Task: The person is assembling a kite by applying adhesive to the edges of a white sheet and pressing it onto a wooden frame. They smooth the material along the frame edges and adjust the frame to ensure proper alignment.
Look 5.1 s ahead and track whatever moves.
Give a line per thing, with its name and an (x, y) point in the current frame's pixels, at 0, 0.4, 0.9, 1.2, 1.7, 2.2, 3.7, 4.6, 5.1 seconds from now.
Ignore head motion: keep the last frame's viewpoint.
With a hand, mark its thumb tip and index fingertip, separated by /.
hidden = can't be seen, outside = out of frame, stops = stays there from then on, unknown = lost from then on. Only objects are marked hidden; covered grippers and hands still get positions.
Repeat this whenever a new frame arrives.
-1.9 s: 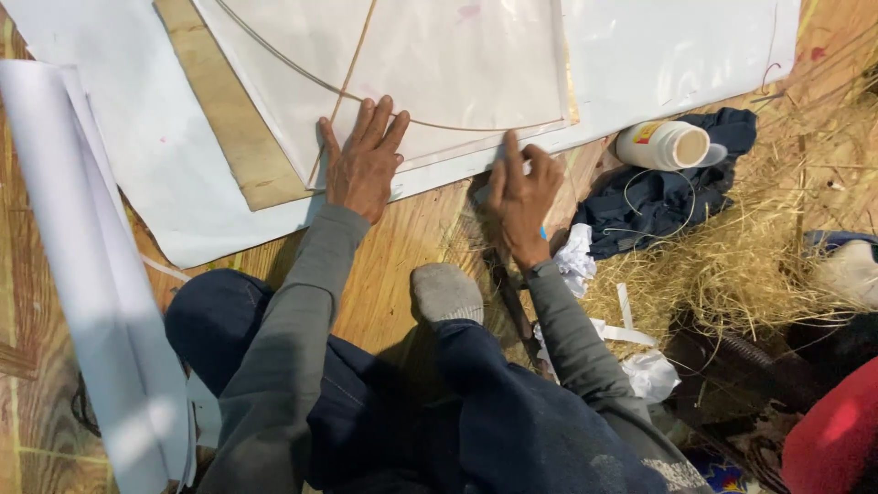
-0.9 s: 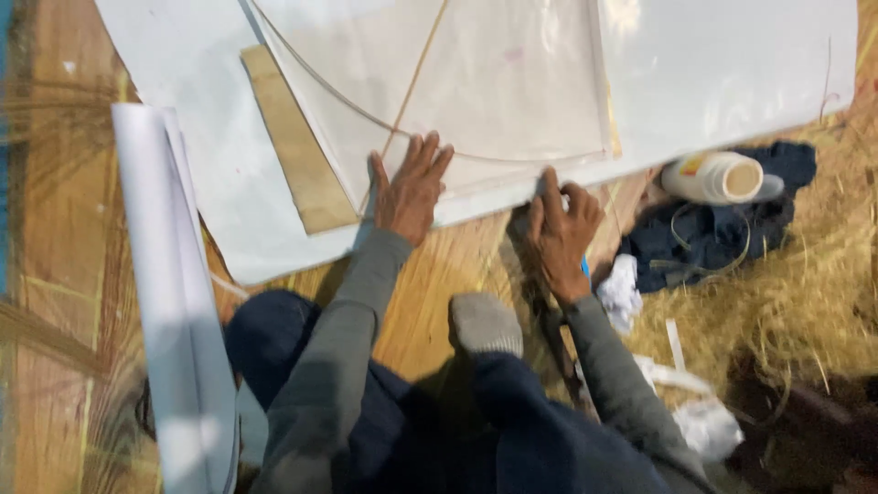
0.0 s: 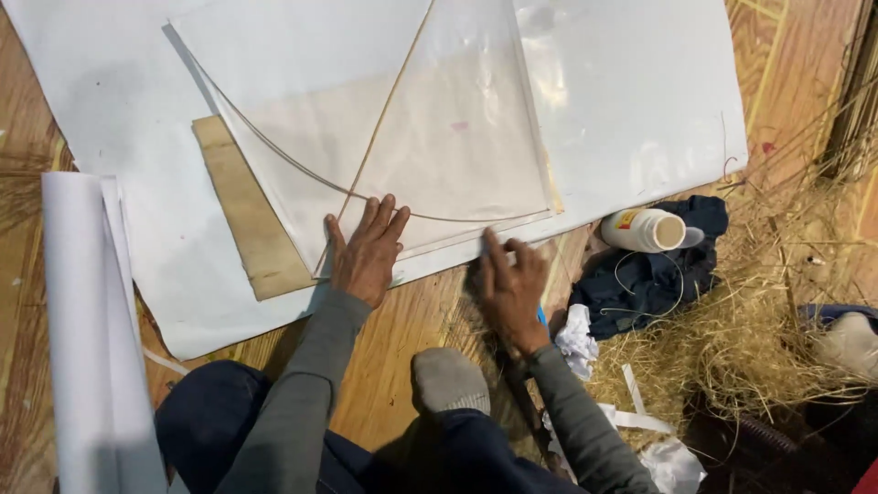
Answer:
left hand: (400, 243)/(406, 211) (400, 246)/(405, 213) (397, 245)/(403, 212) (392, 245)/(400, 219) (392, 243)/(406, 212) (377, 251)/(400, 208) (338, 265)/(371, 200) (339, 264)/(372, 199) (341, 251)/(374, 199)
right hand: (483, 257)/(485, 231) (457, 262)/(459, 236) (552, 233)/(559, 208) (528, 235)/(536, 210) (433, 272)/(433, 242) (641, 240)/(668, 239) (391, 297)/(385, 258) (409, 283)/(412, 249) (358, 301)/(363, 263)

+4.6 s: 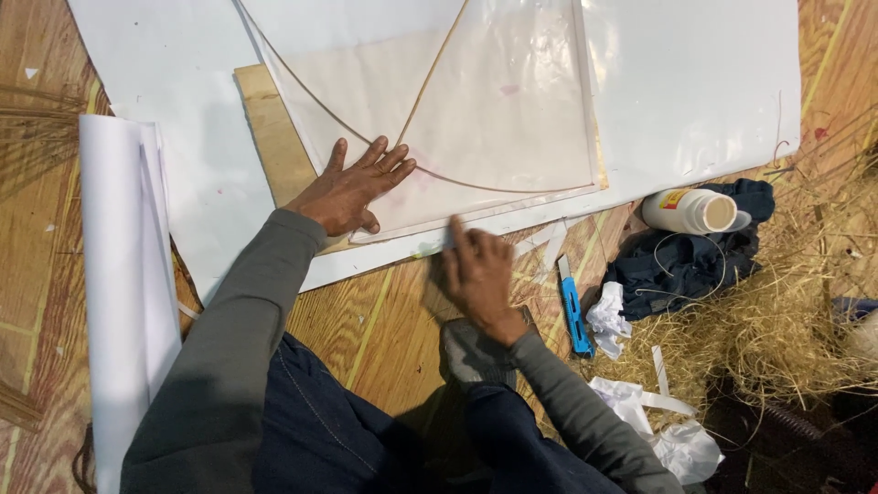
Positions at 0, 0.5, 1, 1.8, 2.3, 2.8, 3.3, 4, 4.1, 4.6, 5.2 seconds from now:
left hand: (374, 230)/(412, 164) (377, 217)/(414, 164) (376, 216)/(413, 165) (371, 213)/(410, 163) (368, 213)/(409, 162) (368, 214)/(408, 162) (371, 213)/(406, 163) stops
right hand: (445, 252)/(450, 218) (394, 267)/(400, 229) (371, 278)/(372, 240) (680, 206)/(731, 202) (666, 228)/(705, 219) (672, 231)/(699, 213) (627, 221)/(634, 219) (451, 257)/(461, 217) (449, 254)/(456, 214) (383, 279)/(383, 240) (354, 288)/(349, 249)

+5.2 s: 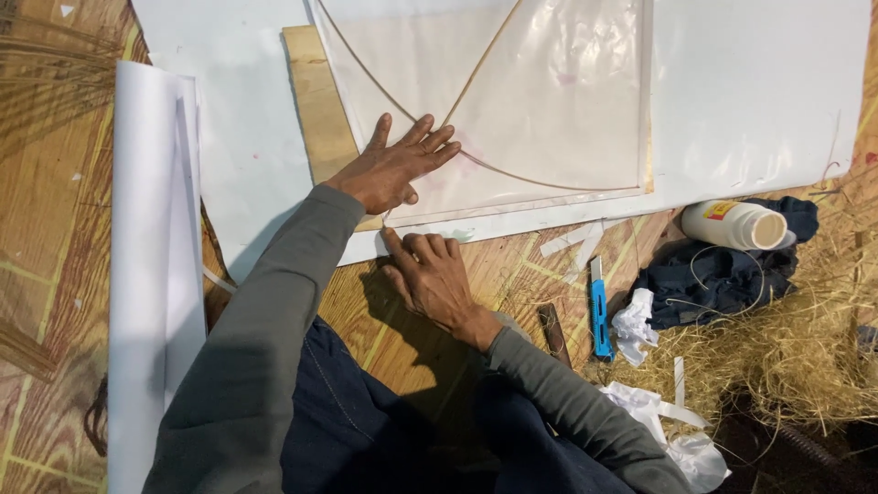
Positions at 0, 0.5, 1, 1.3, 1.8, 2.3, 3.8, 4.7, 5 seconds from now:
left hand: (412, 198)/(459, 147) (412, 200)/(458, 148) (410, 198)/(457, 147) (411, 198)/(458, 147) (412, 201)/(458, 147) (411, 202)/(455, 149) (411, 200)/(457, 148) (419, 190)/(453, 148) (416, 170)/(439, 151)
right hand: (386, 271)/(385, 232) (386, 260)/(386, 221) (440, 253)/(444, 216) (396, 267)/(398, 226) (417, 255)/(421, 216) (579, 230)/(596, 197) (484, 246)/(491, 210) (558, 235)/(568, 200) (581, 236)/(601, 206)

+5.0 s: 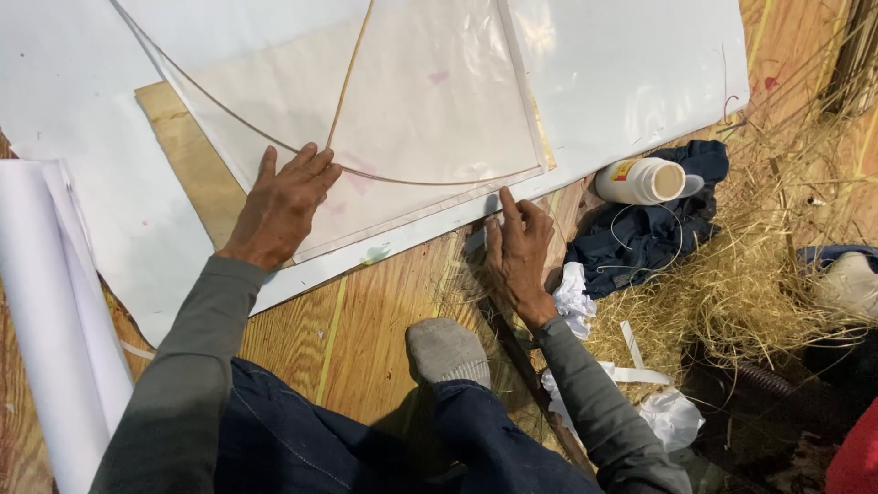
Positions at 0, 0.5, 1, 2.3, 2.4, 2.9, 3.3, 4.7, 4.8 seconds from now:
left hand: (319, 195)/(337, 171) (311, 200)/(333, 180) (310, 197)/(334, 173) (327, 185)/(345, 163) (328, 181)/(345, 158) (327, 169)/(341, 156) (474, 198)/(477, 175) (512, 178)/(510, 173) (512, 175)/(509, 172)
right hand: (491, 224)/(502, 190) (506, 225)/(514, 196) (507, 223)/(516, 196) (559, 180)/(584, 148) (562, 175)/(588, 141) (556, 164)/(572, 133) (531, 180)/(561, 135) (538, 170)/(570, 129) (539, 171)/(571, 129)

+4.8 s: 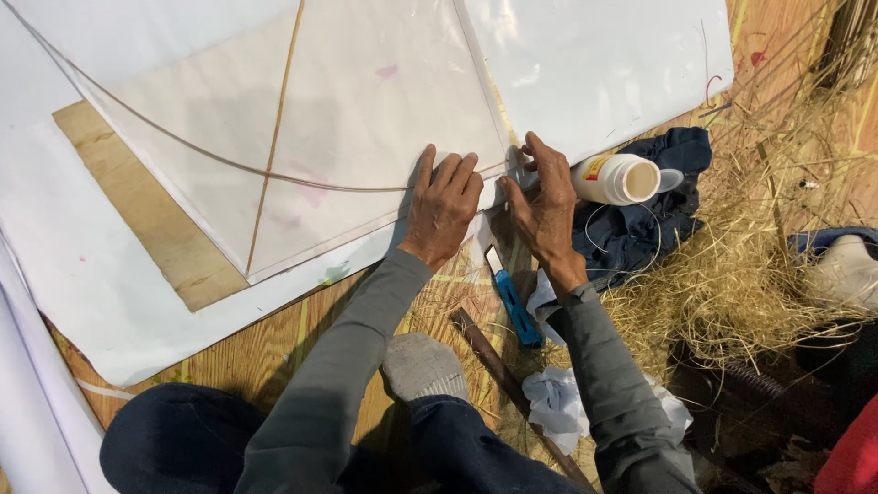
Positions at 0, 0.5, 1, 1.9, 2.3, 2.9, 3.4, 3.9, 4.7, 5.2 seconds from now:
left hand: (475, 183)/(472, 181) (477, 176)/(470, 179) (473, 179)/(469, 179) (472, 176)/(469, 177) (470, 177)/(471, 175) (448, 197)/(439, 183) (441, 196)/(434, 179) (439, 196)/(427, 194) (432, 186)/(424, 184) (429, 188)/(421, 178)
right hand: (503, 179)/(532, 133) (503, 171)/(520, 127) (510, 157)/(521, 122) (493, 197)/(511, 158) (486, 198)/(503, 159) (483, 198)/(500, 158) (483, 200)/(499, 160) (484, 200)/(500, 160) (493, 183)/(508, 148) (421, 116)/(441, 58)

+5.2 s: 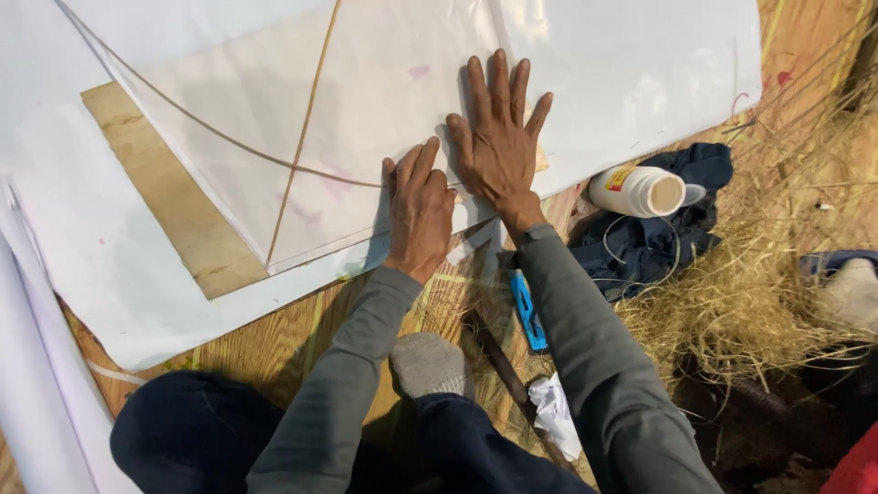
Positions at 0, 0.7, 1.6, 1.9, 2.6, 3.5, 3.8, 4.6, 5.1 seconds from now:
left hand: (451, 191)/(444, 181) (420, 228)/(412, 220) (409, 228)/(406, 225) (411, 224)/(406, 220) (410, 225)/(407, 223) (413, 224)/(409, 220) (407, 220)/(402, 220) (405, 210)/(397, 213) (397, 216)/(393, 226)
right hand: (451, 119)/(474, 63) (452, 124)/(473, 68) (440, 206)/(418, 176) (444, 202)/(416, 170) (439, 207)/(414, 176) (442, 208)/(414, 173) (442, 203)/(416, 170) (495, 157)/(505, 116) (397, 143)/(410, 86)

